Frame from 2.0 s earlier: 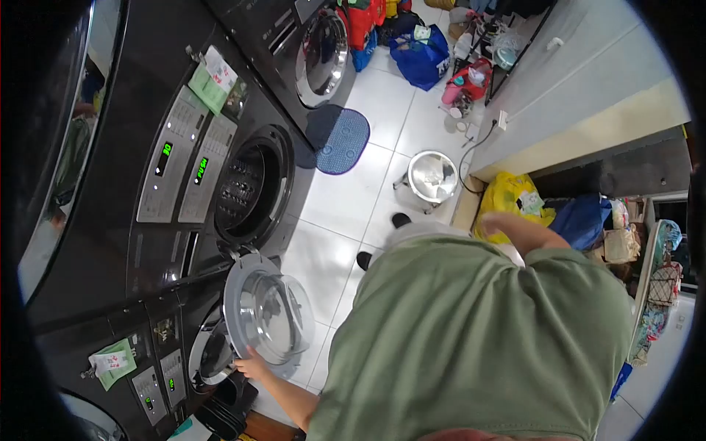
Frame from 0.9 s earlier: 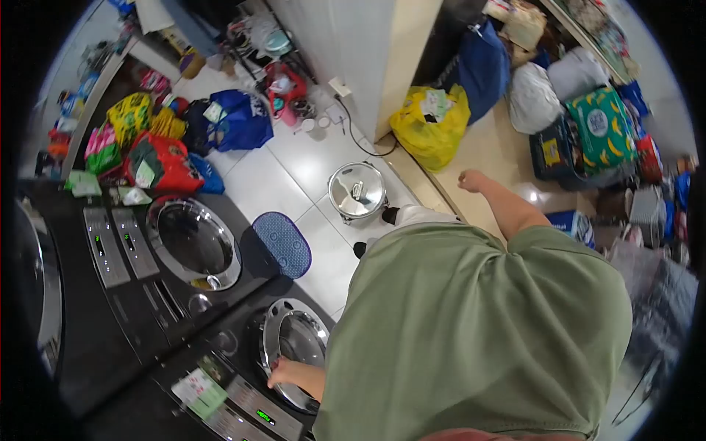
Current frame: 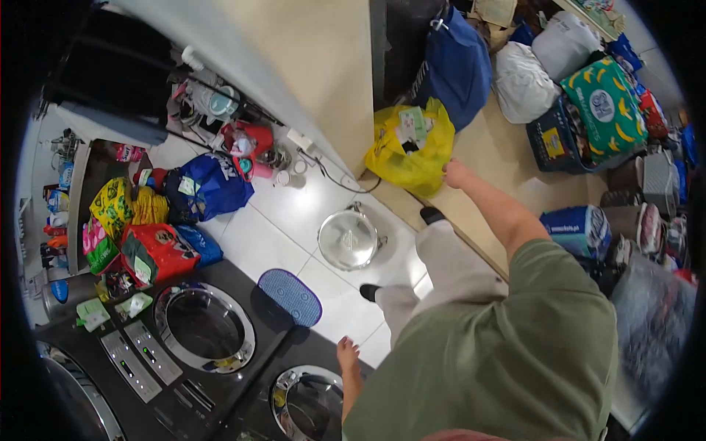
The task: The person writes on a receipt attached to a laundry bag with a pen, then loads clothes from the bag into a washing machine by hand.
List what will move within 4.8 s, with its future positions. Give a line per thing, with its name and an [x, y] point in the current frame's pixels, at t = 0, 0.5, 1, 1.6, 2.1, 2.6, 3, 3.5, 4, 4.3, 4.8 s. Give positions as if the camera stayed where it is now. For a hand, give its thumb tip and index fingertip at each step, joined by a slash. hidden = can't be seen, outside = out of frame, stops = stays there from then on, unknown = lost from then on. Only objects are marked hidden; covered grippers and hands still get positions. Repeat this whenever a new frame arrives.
round washing machine door: [309, 405] [309, 405] [309, 405] [309, 405] [309, 405] [309, 405] [309, 405] [314, 411] [334, 408] [399, 406] [420, 417]
yellow plastic laundry bag: [410, 146] [403, 148] [419, 149] [364, 256] [305, 309] [304, 319] stops
green and white receipt with clip: [413, 123] [413, 123] [413, 123] [413, 123] [413, 123] [413, 123] [413, 123] [298, 317] [285, 309] [293, 313] [299, 325]
left hand: [348, 340]/[346, 336] [377, 154]/[371, 167] [389, 167]/[388, 162] [319, 310]/[313, 302] [289, 354]/[288, 349] [362, 381]/[368, 377] [334, 358]/[339, 354] [278, 390]/[286, 393] [309, 378]/[311, 381] [403, 384]/[405, 384] [307, 350]/[313, 357]
right hand: [442, 180]/[446, 170] [430, 127]/[441, 124] [463, 133]/[460, 131] [403, 249]/[395, 244] [324, 310]/[328, 308] [310, 335]/[308, 326] [266, 335]/[276, 334] [303, 323]/[304, 326] [301, 313]/[303, 317] [295, 325]/[295, 328] [294, 339]/[291, 340]

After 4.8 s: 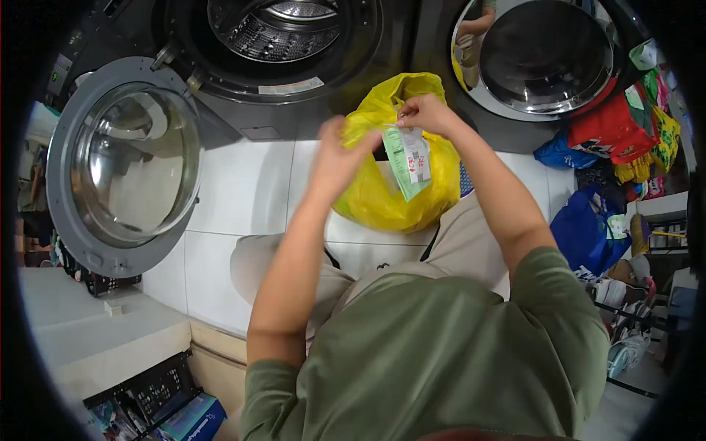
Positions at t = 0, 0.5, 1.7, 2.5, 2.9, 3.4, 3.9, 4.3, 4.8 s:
green and white receipt with clip: [407, 160] [393, 144] [361, 144] outside [311, 38] [447, 198] [490, 213] [500, 207] [494, 208]
black pen: hidden hidden hidden hidden hidden [504, 343] [473, 348] [520, 286] [547, 221]
left hand: [364, 138]/[339, 127] [383, 114]/[393, 116] [344, 128]/[357, 116] [293, 94]/[304, 79] [255, 115]/[299, 68] [450, 193]/[450, 178] [494, 213]/[488, 199] [494, 211]/[499, 196] [495, 206]/[498, 193]
right hand: [398, 126]/[401, 118] [401, 97]/[400, 101] [378, 128]/[386, 86] unknown

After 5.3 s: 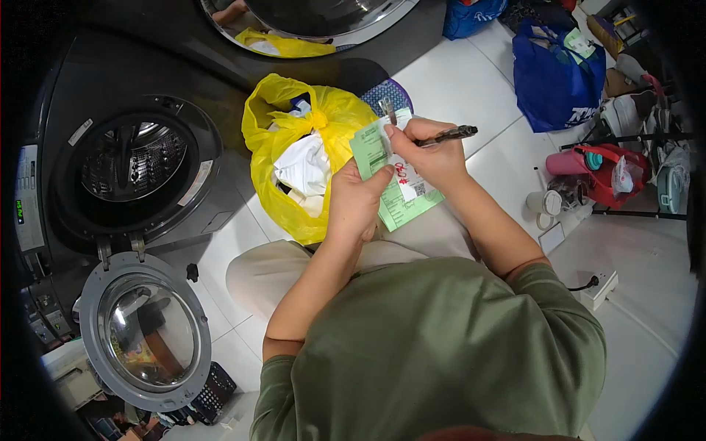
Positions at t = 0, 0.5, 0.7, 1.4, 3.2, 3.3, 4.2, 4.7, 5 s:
green and white receipt with clip: [395, 170] [394, 171] [394, 170] [393, 171] hidden hidden [219, 132] [316, 163] [306, 141]
black pen: [443, 137] [443, 136] [446, 137] [443, 137] hidden hidden hidden [236, 132] [251, 112]
left hand: [393, 167]/[392, 153] [392, 169]/[389, 152] [392, 169]/[389, 150] [393, 168]/[390, 151] [181, 234]/[179, 223] unknown

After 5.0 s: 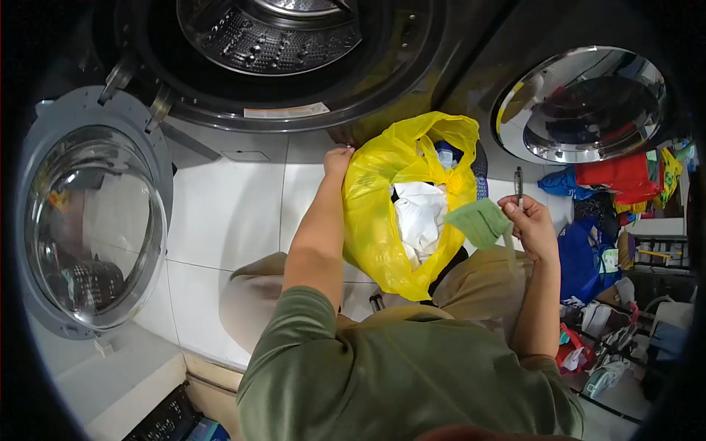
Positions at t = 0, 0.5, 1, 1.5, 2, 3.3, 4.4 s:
green and white receipt with clip: [483, 224] [471, 262] [492, 292] [515, 308] [513, 312] [420, 65] hidden
black pen: [518, 190] [498, 231] [525, 288] [551, 294] [547, 300] hidden hidden
small metal magnet: [350, 147] [419, 159] [518, 259] [543, 295] [537, 301] outside hidden
left hand: [354, 148]/[349, 152] [416, 166]/[414, 148] [516, 251]/[495, 252] [542, 286]/[518, 288] [537, 290]/[518, 293] unknown
right hand: [506, 208]/[500, 204] [484, 246]/[485, 227] [515, 283]/[536, 274] [537, 307]/[549, 288] [530, 317]/[544, 297] outside [646, 120]/[648, 128]

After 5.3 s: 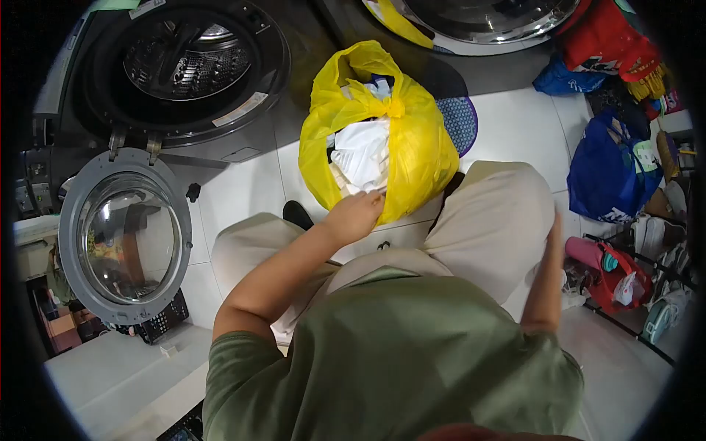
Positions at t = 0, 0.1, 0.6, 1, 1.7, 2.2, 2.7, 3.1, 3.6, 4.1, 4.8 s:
left hand: [374, 213]/[379, 205] [372, 212]/[374, 206] [320, 234]/[319, 223] [253, 110]/[250, 99] unknown
right hand: [536, 204]/[535, 206] [545, 148]/[548, 142] [431, 211]/[420, 197] [517, 140]/[520, 138] [505, 243]/[505, 248] unknown

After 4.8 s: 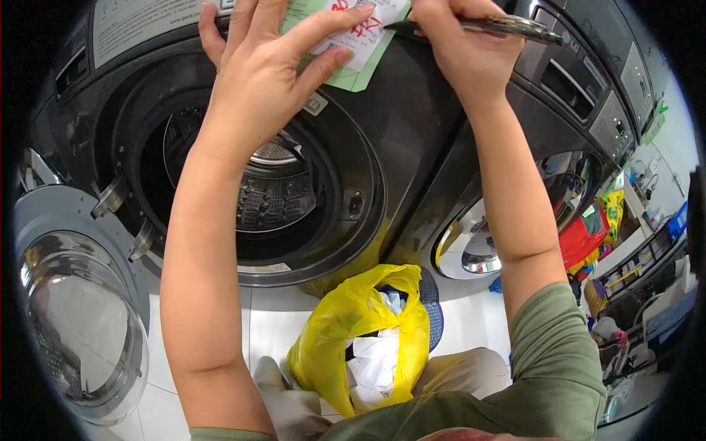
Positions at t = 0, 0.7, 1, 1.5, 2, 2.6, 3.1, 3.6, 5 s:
yellow plastic laundry bag: [361, 338] [361, 338] [361, 338] [361, 338] [361, 338] [361, 338] [361, 338] [361, 338] [379, 347]
black pen: [483, 26] [487, 23] [488, 21] [528, 35] [481, 407] hidden hidden hidden hidden
white garment: [374, 361] [374, 361] [374, 361] [374, 361] [374, 361] [380, 363] [345, 419] [279, 373] [292, 222]
left hand: [344, 52]/[352, 21] [343, 54]/[352, 22] [345, 54]/[353, 22] [346, 55]/[367, 21] [304, 244]/[297, 217] [370, 379]/[362, 366] outside [236, 359]/[244, 341] [402, 283]/[395, 280]
right hand: outside/[450, 30] outside/[453, 25] outside/[452, 20] [567, 21]/[543, 45] [474, 404]/[476, 409] [453, 426]/[453, 430] [412, 402]/[411, 367] [305, 415]/[278, 344] [367, 439]/[368, 436]

